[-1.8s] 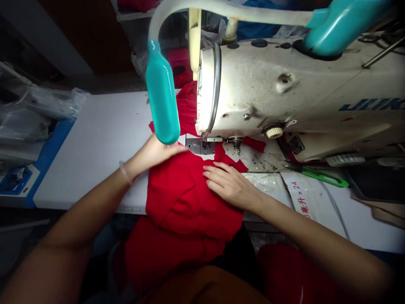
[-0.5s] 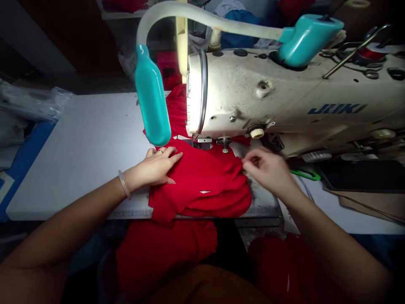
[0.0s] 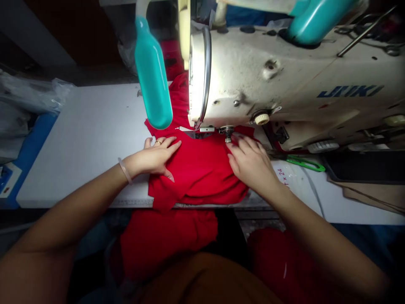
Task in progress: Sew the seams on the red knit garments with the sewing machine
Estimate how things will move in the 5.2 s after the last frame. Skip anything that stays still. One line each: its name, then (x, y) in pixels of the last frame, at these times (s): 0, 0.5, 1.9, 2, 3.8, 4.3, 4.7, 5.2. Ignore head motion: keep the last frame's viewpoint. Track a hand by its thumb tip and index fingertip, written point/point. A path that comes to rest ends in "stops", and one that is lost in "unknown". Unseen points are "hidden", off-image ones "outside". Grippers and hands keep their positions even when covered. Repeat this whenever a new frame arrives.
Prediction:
red knit garment: (199, 167) (199, 163) (191, 168) (192, 169) (196, 153) (197, 153) (196, 153) (197, 165)
left hand: (173, 176)/(180, 140) (198, 227)/(201, 230) (192, 134)/(191, 136) (193, 134)/(192, 135) (190, 144)/(193, 144) (190, 145)/(194, 145) (189, 139)/(193, 139) (194, 154)/(196, 151)
right hand: (226, 157)/(222, 147) (206, 230)/(210, 231) (202, 164)/(195, 164) (203, 165)/(197, 164) (256, 150)/(247, 142) (339, 155)/(334, 137) (239, 167)/(232, 154) (207, 149)/(203, 146)

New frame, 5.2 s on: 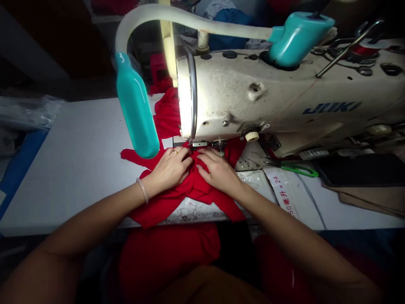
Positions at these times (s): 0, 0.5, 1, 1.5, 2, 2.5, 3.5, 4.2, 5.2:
red knit garment: (194, 179) (192, 178) (192, 177) (186, 183) (187, 179) (191, 186) (192, 181) (194, 172) (196, 177)
left hand: (189, 168)/(191, 164) (188, 168)/(190, 164) (181, 176)/(188, 173) (124, 196)/(115, 200) (179, 206)/(189, 196) (166, 182)/(173, 176) (183, 219)/(197, 209) (184, 190)/(191, 179) (187, 175)/(184, 173)
right hand: (203, 162)/(198, 159) (202, 167)/(195, 151) (221, 173)/(198, 167) (179, 267)/(184, 241) (185, 240)/(189, 221) (203, 229)/(193, 217) (202, 245)/(195, 238) (218, 161)/(203, 159) (196, 234)/(191, 202)

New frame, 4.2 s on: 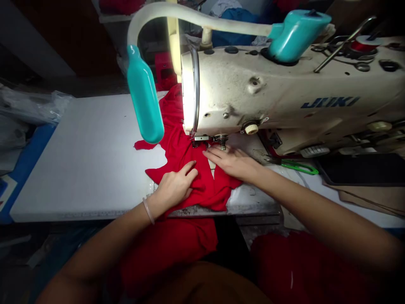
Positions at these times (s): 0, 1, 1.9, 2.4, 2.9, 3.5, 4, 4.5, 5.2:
red knit garment: (195, 167) (197, 171) (194, 171) (196, 170) (197, 165) (196, 161) (196, 156) (197, 157) (202, 156)
left hand: (185, 184)/(192, 174) (188, 169)/(185, 167) (193, 184)/(196, 181) (194, 187)/(197, 184) (185, 175)/(194, 171) (186, 150)/(189, 145) (195, 167)/(190, 163) (194, 164)/(195, 152) (191, 157)/(193, 151)
right hand: (219, 157)/(204, 155) (195, 225)/(191, 195) (189, 231)/(188, 213) (189, 231)/(188, 213) (187, 221)/(190, 195) (182, 195)/(184, 175) (200, 160)/(198, 159) (199, 162)/(195, 147) (331, 158)/(329, 150)

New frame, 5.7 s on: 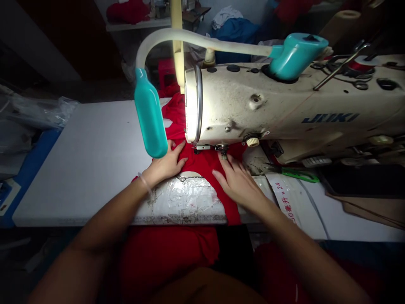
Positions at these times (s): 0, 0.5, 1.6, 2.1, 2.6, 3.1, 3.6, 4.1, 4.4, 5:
red knit garment: (199, 158) (183, 123) stops
tied bundle of red fabric pieces: hidden hidden outside outside outside outside outside hidden (67, 186) (46, 201)
left hand: (187, 154)/(185, 141) (180, 189)/(186, 185) (85, 303)/(94, 298) unknown
right hand: (223, 178)/(223, 157) (215, 182)/(214, 180) outside/(130, 257) (113, 302)/(125, 259) outside/(126, 259) (120, 303)/(131, 256) outside/(125, 260) outside/(146, 251) outside/(148, 262) outside/(144, 255)

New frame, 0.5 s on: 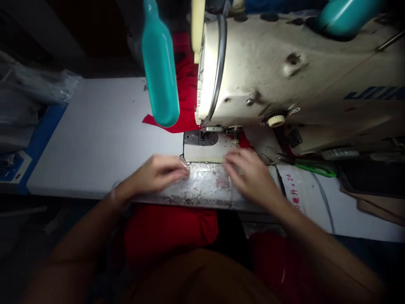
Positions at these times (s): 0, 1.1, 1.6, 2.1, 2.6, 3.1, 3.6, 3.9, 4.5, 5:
tied bundle of red fabric pieces: hidden (83, 269) (57, 277) (24, 286) outside outside hidden (70, 156) (46, 166) (87, 136)
left hand: (185, 171)/(191, 168) (95, 264)/(103, 261) unknown
right hand: (222, 167)/(220, 166) (126, 270)/(134, 231) (119, 265)/(129, 232) (119, 267)/(130, 233) (125, 266)/(135, 230) (118, 275)/(129, 233) (139, 275)/(148, 227) outside/(150, 236) (144, 282)/(147, 230) (125, 229)/(119, 209)

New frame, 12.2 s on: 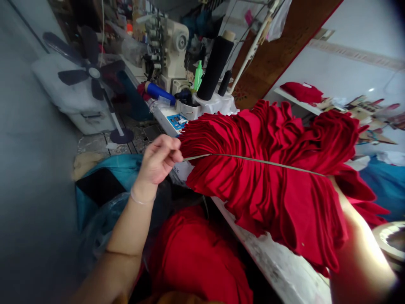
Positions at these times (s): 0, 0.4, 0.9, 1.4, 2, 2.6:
tied bundle of red fabric pieces: (272, 169) (292, 163) (312, 157) (280, 133) (260, 118) (267, 118)

